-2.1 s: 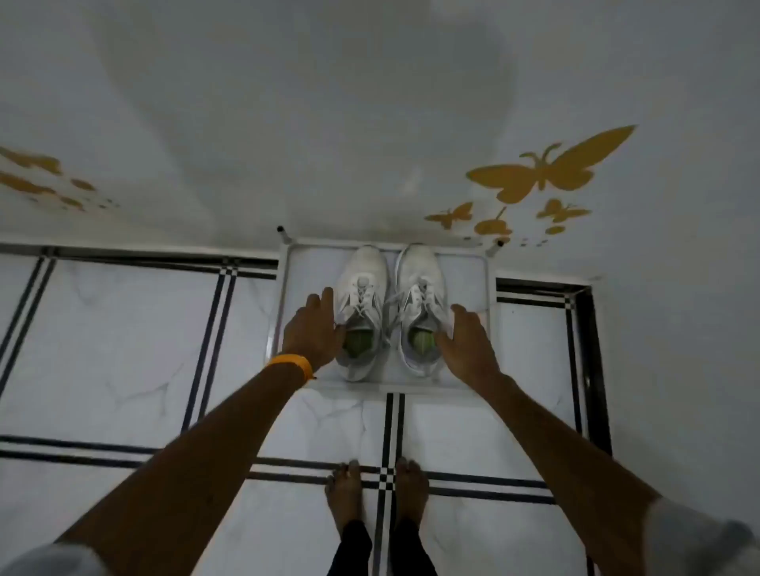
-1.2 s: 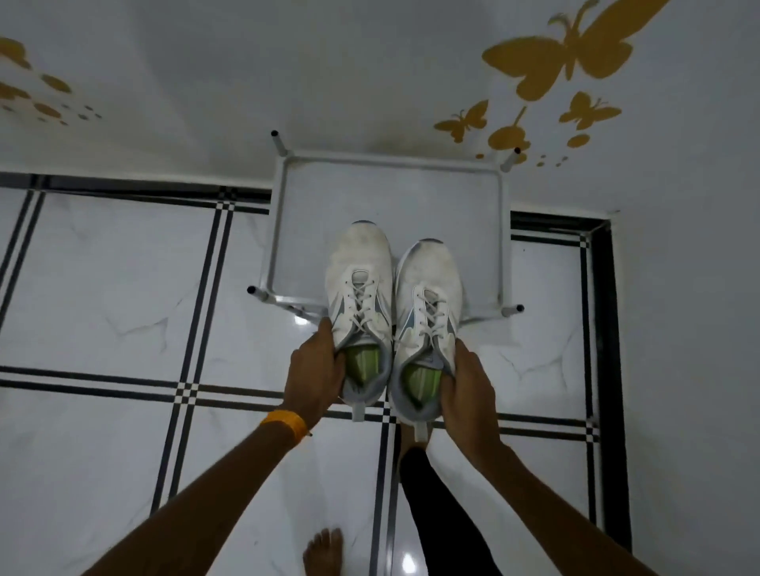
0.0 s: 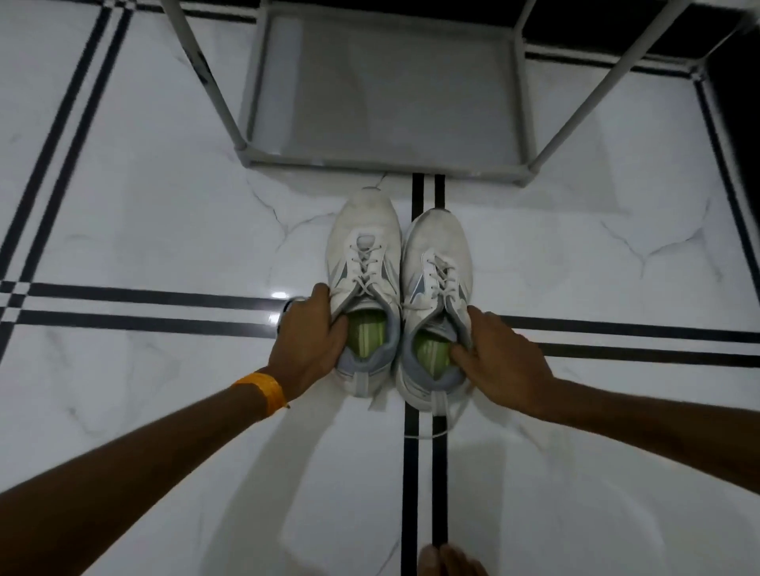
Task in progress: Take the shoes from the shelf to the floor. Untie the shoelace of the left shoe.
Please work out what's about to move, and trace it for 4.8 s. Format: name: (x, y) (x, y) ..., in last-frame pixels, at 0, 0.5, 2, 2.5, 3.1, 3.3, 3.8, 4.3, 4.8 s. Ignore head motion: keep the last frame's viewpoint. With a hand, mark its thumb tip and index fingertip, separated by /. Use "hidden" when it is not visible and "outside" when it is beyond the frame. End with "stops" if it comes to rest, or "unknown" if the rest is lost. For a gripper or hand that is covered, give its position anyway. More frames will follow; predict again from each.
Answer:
white sneaker with green insole: (365, 289) (364, 304) (362, 344) (363, 335) (360, 357) (362, 355) (362, 359) (363, 336) (364, 325)
white sneaker with green insole: (436, 309) (442, 331) stops
left hand: (344, 306)/(334, 305) (341, 283)/(341, 281) (379, 290)/(341, 297) (399, 223)/(364, 248) (373, 280)/(366, 231) (364, 234)/(367, 212) (361, 224)/(378, 183) (382, 225)/(364, 246) (306, 216)/(298, 213)
right hand: (449, 342)/(462, 321) (384, 293)/(386, 300) (377, 258)/(405, 270) (427, 192)/(409, 141) (323, 146)/(356, 177) (367, 43)/(367, 67) (311, 50)/(317, 95) (392, 189)/(396, 191) (448, 198)/(451, 209)

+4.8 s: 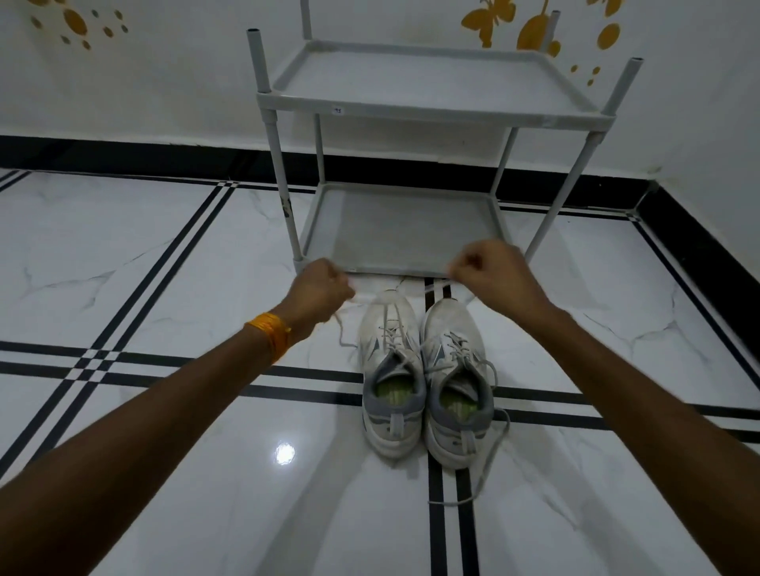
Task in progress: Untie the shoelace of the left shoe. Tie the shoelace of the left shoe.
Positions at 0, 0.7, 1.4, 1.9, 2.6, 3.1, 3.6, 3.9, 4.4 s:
left hand: (351, 285)/(346, 284) (376, 350)/(380, 346) (350, 376)/(367, 350) (351, 363)/(349, 368) (357, 349)/(350, 369) (381, 329)/(384, 323) (395, 339)/(377, 331) (398, 340)/(385, 340) (394, 338)/(385, 339)
right hand: (450, 270)/(452, 278) (410, 357)/(411, 349) (427, 365)/(426, 368) (410, 368)/(417, 369) (383, 348)/(386, 330) (382, 350)/(382, 330) (379, 359)/(381, 334) (381, 360)/(380, 334) (386, 358)/(396, 344)

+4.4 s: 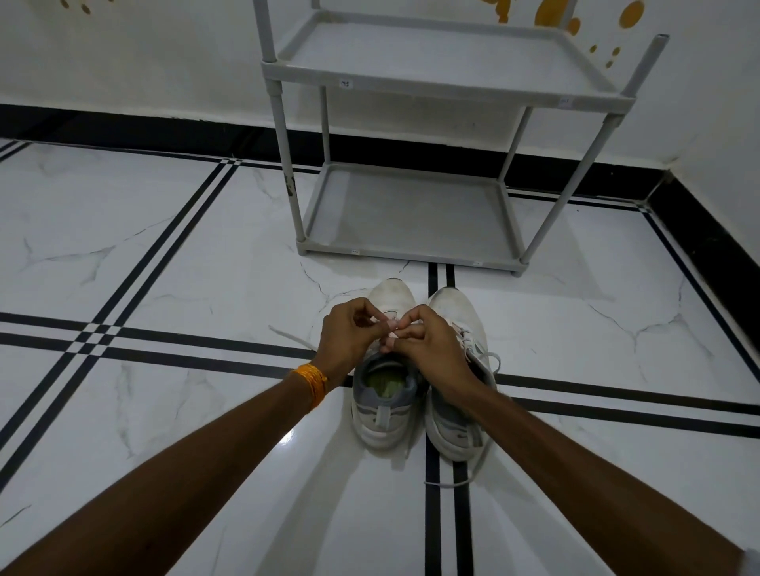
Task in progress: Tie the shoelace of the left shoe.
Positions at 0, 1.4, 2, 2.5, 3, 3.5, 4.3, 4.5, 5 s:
white sneaker with green insole: (385, 366) (387, 365) (380, 363) (380, 362) (378, 361) (378, 363) (377, 364) (375, 367) (361, 368)
left hand: (397, 322)/(387, 322) (379, 327)/(385, 331) (347, 342)/(348, 344) (348, 334)/(345, 333) (336, 338)/(333, 338) (335, 337)/(332, 337) (353, 360)/(357, 344) (329, 364)/(336, 353) (315, 361)/(321, 350)
right hand: (387, 341)/(398, 328) (396, 322)/(402, 330) (431, 347)/(440, 356) (430, 349)/(438, 359) (437, 353)/(440, 355) (438, 355)/(442, 355) (408, 354)/(416, 354) (422, 369)/(416, 361) (398, 369)/(402, 364)

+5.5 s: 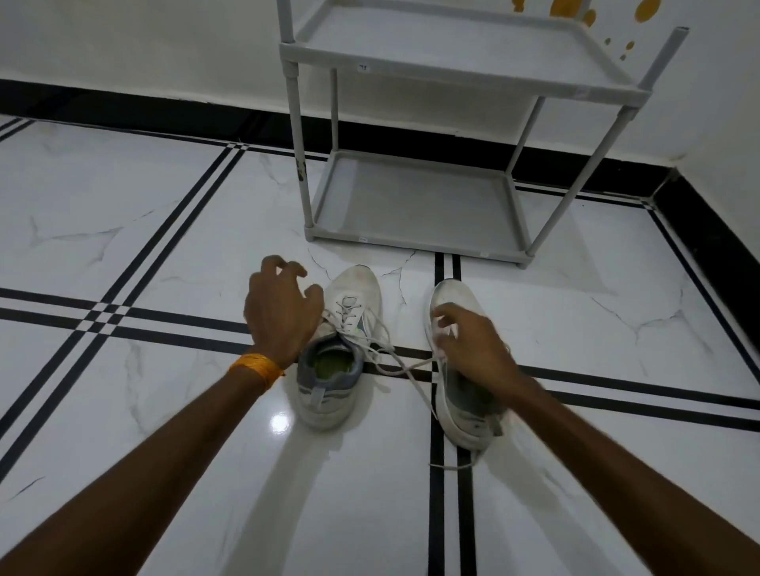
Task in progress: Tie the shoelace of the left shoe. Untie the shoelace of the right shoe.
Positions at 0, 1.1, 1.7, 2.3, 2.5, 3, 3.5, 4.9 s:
white sneaker with green insole: (464, 365) (437, 365) (433, 365) (438, 365) (441, 368) (440, 363) (441, 366) (430, 364)
left hand: (312, 284)/(302, 274) (437, 352)/(403, 344) (436, 357)/(403, 349) (436, 282)/(399, 292) (487, 342)/(465, 332) (471, 262)/(466, 284) (466, 315)/(466, 279) (368, 299)/(363, 283)
right hand: (437, 335)/(434, 314) (444, 358)/(485, 369) (439, 372)/(464, 368) (475, 304)/(507, 316) (469, 267)/(498, 272) (451, 310)/(450, 296) (491, 187)/(477, 209) (524, 302)/(538, 311)

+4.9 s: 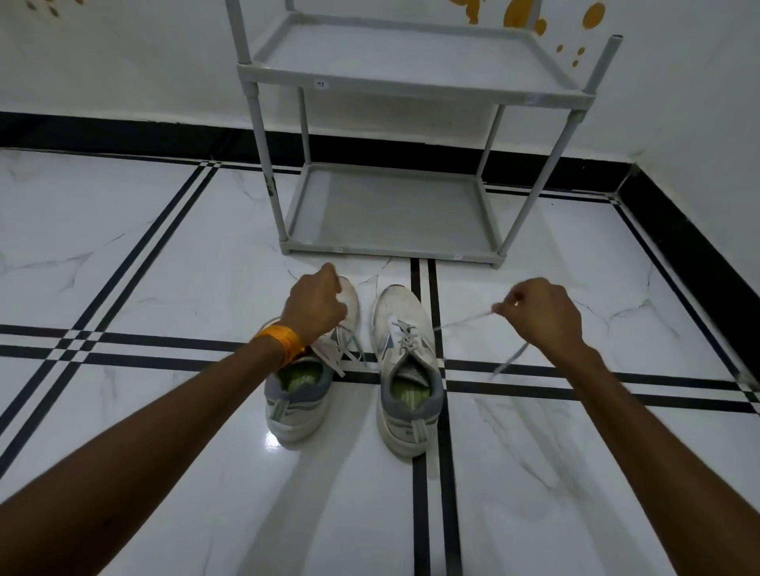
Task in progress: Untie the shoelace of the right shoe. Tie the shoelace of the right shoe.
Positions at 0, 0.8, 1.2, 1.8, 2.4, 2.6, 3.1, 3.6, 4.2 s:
left hand: (340, 308)/(335, 292) (379, 352)/(380, 347) (359, 357)/(374, 336) (371, 368)/(371, 343) (381, 327)/(379, 348) (383, 319)/(395, 323) (395, 322)/(402, 318) (406, 335)/(397, 329) (403, 335)/(389, 332)
right hand: (493, 301)/(507, 309) (423, 351)/(430, 348) (437, 374)/(435, 360) (407, 327)/(396, 329) (398, 325)/(397, 328) (404, 339)/(397, 324) (398, 341)/(395, 322) (396, 350)/(389, 324) (401, 347)/(392, 323)

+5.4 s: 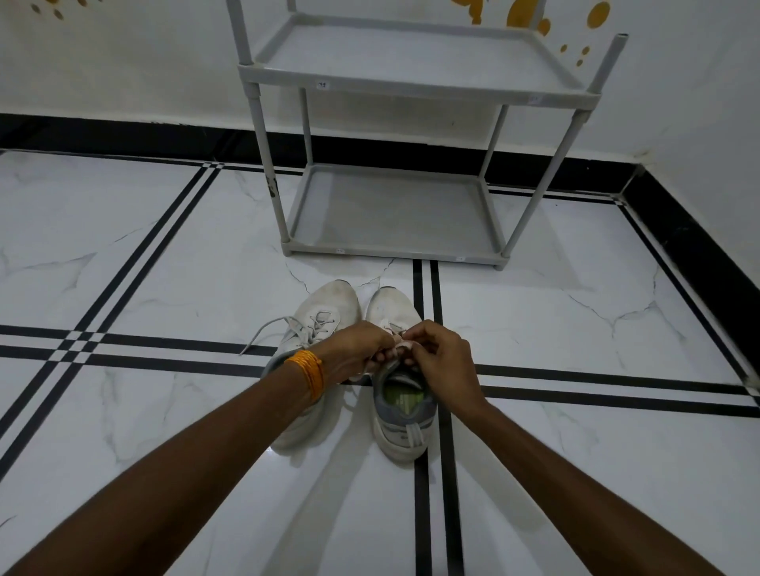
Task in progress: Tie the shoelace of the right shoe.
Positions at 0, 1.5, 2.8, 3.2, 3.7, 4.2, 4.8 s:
white sneaker with green insole: (313, 350) (313, 350) (313, 350) (313, 350) (313, 350) (313, 350) (317, 333)
left hand: (399, 342)/(399, 353) (352, 326)/(344, 332) (389, 350)/(398, 326) (356, 371)/(362, 367) (348, 369)/(357, 365) (363, 349)/(366, 320) (316, 354)/(308, 358)
right hand: (409, 342)/(405, 338) (435, 359)/(444, 374) (404, 361)/(407, 354) (417, 368)/(415, 351) (428, 384)/(428, 373) (423, 364)/(430, 335) (420, 371)/(420, 363)

